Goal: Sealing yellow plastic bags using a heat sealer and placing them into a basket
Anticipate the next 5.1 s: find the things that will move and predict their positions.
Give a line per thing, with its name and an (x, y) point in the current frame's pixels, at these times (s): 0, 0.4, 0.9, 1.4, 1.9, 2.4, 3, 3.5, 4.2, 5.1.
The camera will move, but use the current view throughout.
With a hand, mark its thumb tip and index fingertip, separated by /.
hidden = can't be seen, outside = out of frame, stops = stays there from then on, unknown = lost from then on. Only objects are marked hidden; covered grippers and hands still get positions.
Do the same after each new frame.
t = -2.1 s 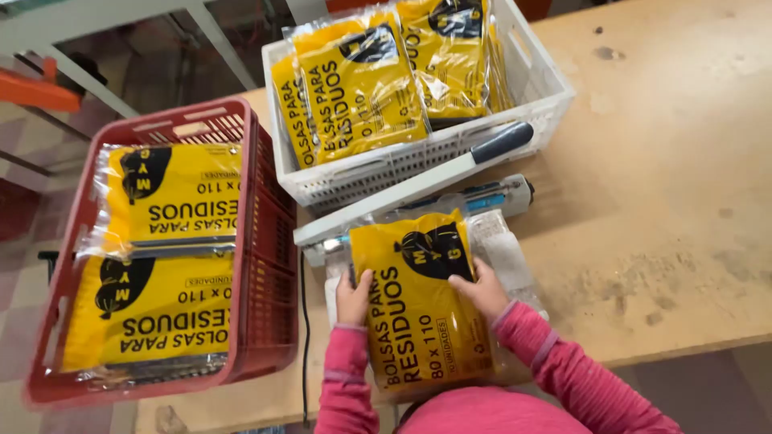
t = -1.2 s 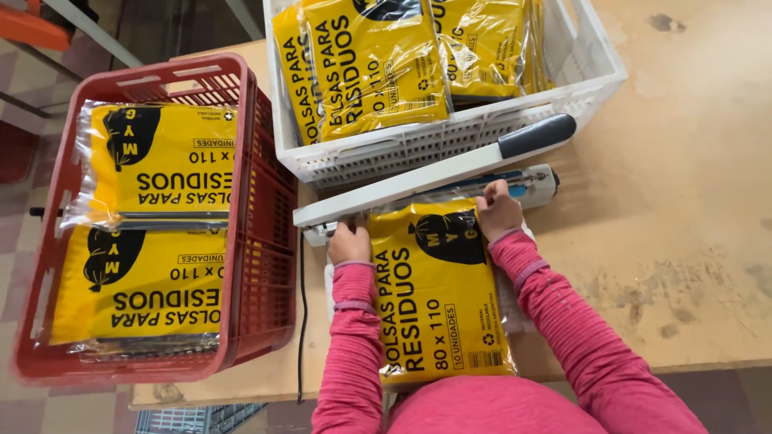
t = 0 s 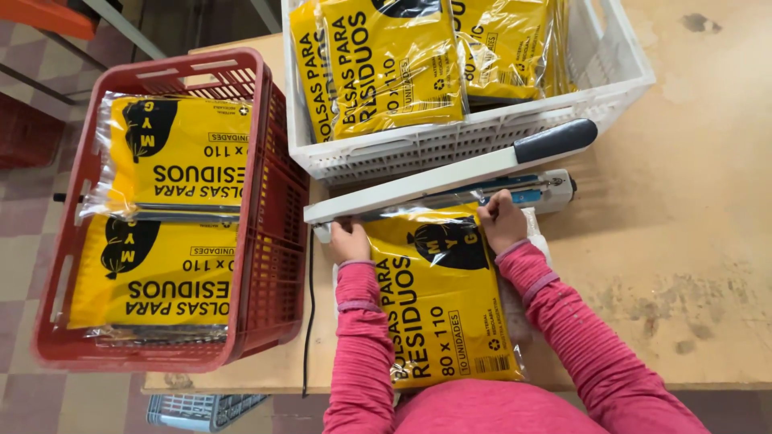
heat sealer lever with dark grip: (452, 172) (452, 172) (452, 172) (452, 172) (447, 179) (439, 199) (441, 196) (441, 197) (439, 197) (459, 194)
left hand: (355, 222)/(349, 225) (350, 225)/(343, 225) (374, 243)/(372, 238) (374, 234)/(368, 232) (371, 227)/(362, 231) (373, 228)/(364, 230) (398, 250)/(382, 260) (398, 253)/(384, 264) (403, 254)/(380, 260) (403, 265)/(394, 267)
right hand: (480, 208)/(493, 206) (486, 205)/(495, 204) (489, 204)/(486, 202) (494, 201)/(497, 190) (455, 179)/(458, 175) (447, 175)/(462, 180) (436, 188)/(462, 182) (437, 189)/(461, 183) (436, 188)/(464, 187) (466, 197)/(466, 189)

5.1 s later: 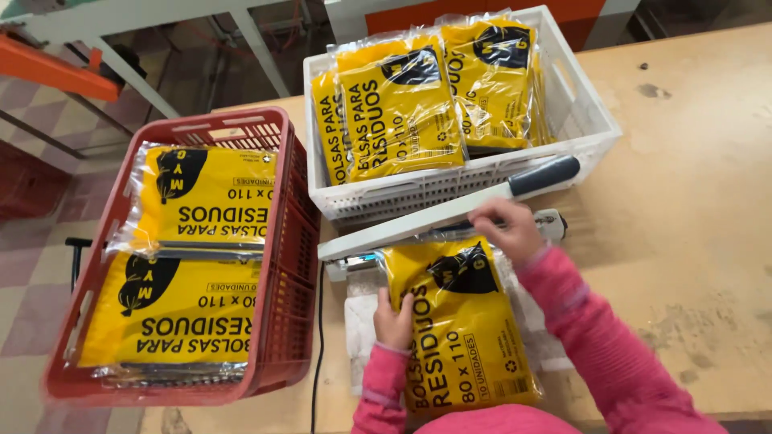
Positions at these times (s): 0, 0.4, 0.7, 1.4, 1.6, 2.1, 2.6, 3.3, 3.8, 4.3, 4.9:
yellow pack of waste bags: (460, 325) (442, 323) (454, 140) (461, 90) (474, 101) stops
yellow pack of waste bags: (205, 197) (205, 197) (205, 197) (205, 197) (219, 196) (221, 198) (192, 143) (465, 340) (457, 336) (466, 336) (464, 343)
left hand: (410, 294)/(401, 297) (398, 327)/(387, 322) (337, 346)/(314, 330) (214, 295)/(222, 280) (219, 255)/(213, 257) (225, 219)/(216, 244) (186, 200)/(170, 205) (402, 288)/(397, 287) (383, 271)/(380, 273) (382, 281)/(381, 271) (380, 280)/(379, 268)
right hand: (468, 224)/(468, 217) (485, 332)/(490, 310) (522, 165)/(524, 154) (448, 150)/(452, 129) (438, 201)/(428, 180) (473, 348)/(462, 337) (451, 336)/(439, 313) (488, 302)/(501, 278) (496, 242)/(500, 241) stops

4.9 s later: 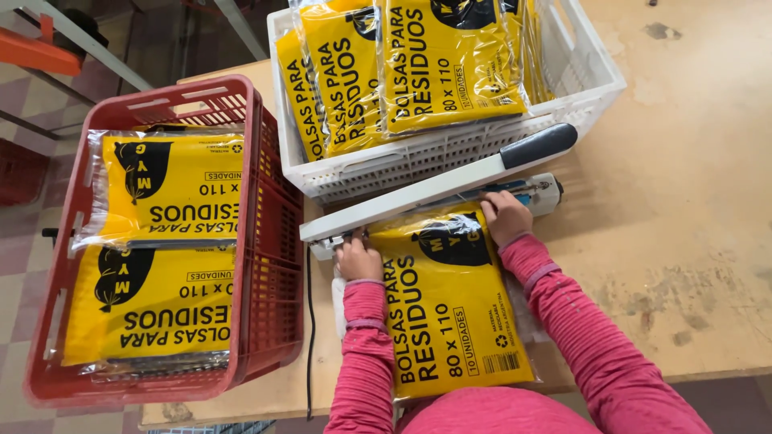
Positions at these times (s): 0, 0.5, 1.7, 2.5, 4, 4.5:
yellow pack of waste bags: (449, 301) (451, 299) (436, 284) (436, 288) (434, 313) (438, 319)
heat sealer lever with dark grip: (440, 183) (444, 180) (425, 195) (423, 196) (440, 183) (440, 183)
left hand: (364, 244)/(362, 232) (366, 243)/(358, 240) (390, 261)/(379, 269) (401, 262)/(377, 271) (354, 264)/(356, 265) (355, 254)/(354, 260)
right hand: (479, 201)/(484, 195) (435, 162)/(447, 164) (427, 184)/(448, 186) (428, 188)/(445, 186) (470, 214)/(465, 220) (483, 219)/(485, 225)

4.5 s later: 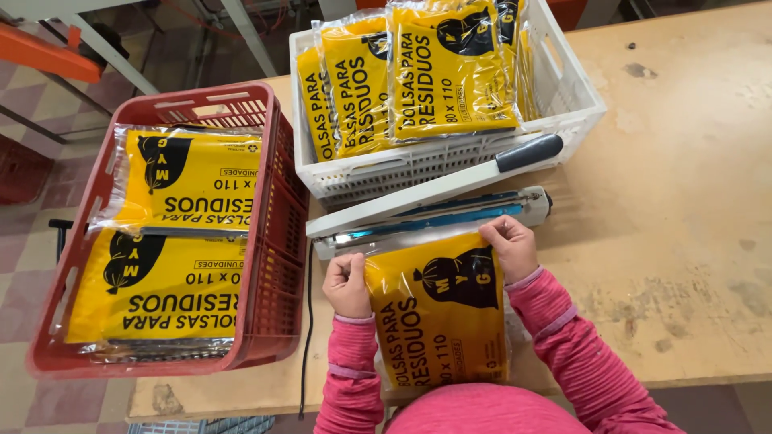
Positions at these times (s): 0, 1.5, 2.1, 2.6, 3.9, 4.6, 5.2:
yellow pack of waste bags: (439, 311) (341, 82) (351, 84) stops
yellow pack of waste bags: (188, 181) (188, 181) (194, 173) (356, 215) (445, 309) stops
heat sealer lever with dark grip: (437, 186) (437, 186) (437, 186) (437, 186) (437, 186) (449, 190) (432, 214)
left hand: (361, 252)/(359, 257) (214, 250)/(207, 256) (157, 165)/(152, 167) (291, 253)/(275, 249) (370, 250)/(367, 250) stops
right hand: (482, 226)/(483, 231) (382, 119)/(396, 87) (433, 274)/(428, 267) (438, 245)/(450, 187) (480, 217)/(481, 217) (448, 172)/(455, 172) (439, 201)/(455, 204)

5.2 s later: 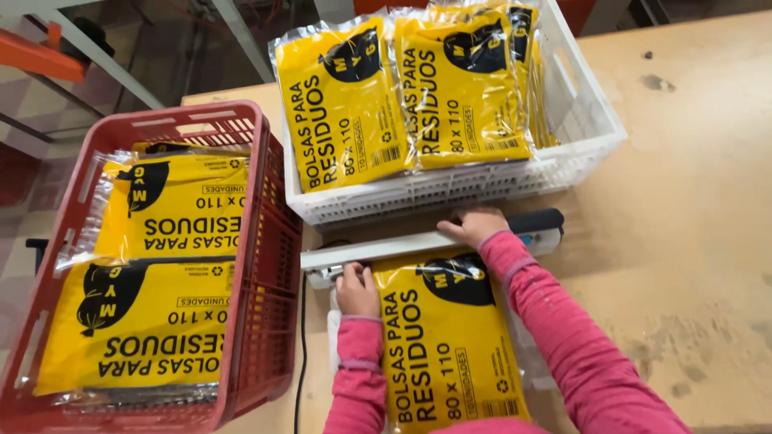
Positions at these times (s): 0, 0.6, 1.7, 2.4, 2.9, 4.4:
yellow pack of waste bags: (449, 344) (448, 339) (451, 340) (455, 336) (429, 323) (376, 103)
yellow pack of waste bags: (136, 327) (136, 327) (136, 327) (136, 327) (136, 327) (199, 309)
heat sealer lever with dark grip: (433, 240) (437, 241) (435, 239) (458, 227) stops
left hand: (368, 270)/(360, 270) (396, 293)/(384, 300) (408, 300)/(385, 309) (405, 310)/(399, 313) (379, 340)/(373, 334) (162, 308)/(123, 326)
right hand: (440, 225)/(457, 225) (438, 228)/(458, 226) (440, 230)/(456, 224) (473, 253)/(472, 243) (482, 352)/(483, 327) (420, 109)/(443, 75)

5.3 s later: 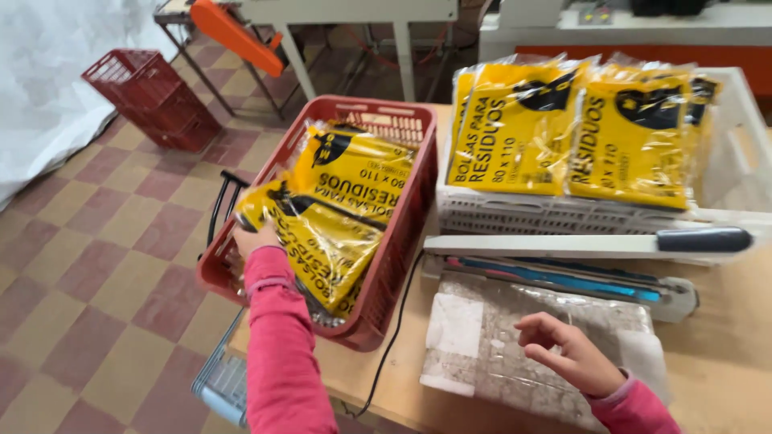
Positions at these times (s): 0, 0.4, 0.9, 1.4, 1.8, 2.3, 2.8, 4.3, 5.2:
yellow pack of waste bags: (311, 241) (390, 208) (547, 362) (541, 367) (547, 361) (550, 355) (547, 359) (544, 350) (543, 361)
heat sealer lever with dark grip: (589, 244) (589, 244) (589, 244) (589, 244) (589, 244) (589, 244) (569, 254) (546, 269) (560, 259)
left hand: (272, 221)/(248, 227) (363, 190)/(314, 164) (483, 291)/(484, 291) (474, 279)/(468, 279) (475, 278)/(469, 278) (476, 277)/(467, 274) (474, 278)/(467, 275) (496, 310)/(476, 312) (498, 315)/(477, 311)
right hand: (526, 349)/(516, 332) (517, 293)/(525, 252) (582, 333)/(603, 322) (601, 298)/(605, 303) (609, 292)/(609, 289) (616, 285)/(616, 281) (570, 233)/(589, 240) (555, 256)/(571, 260) (564, 244)/(571, 240)

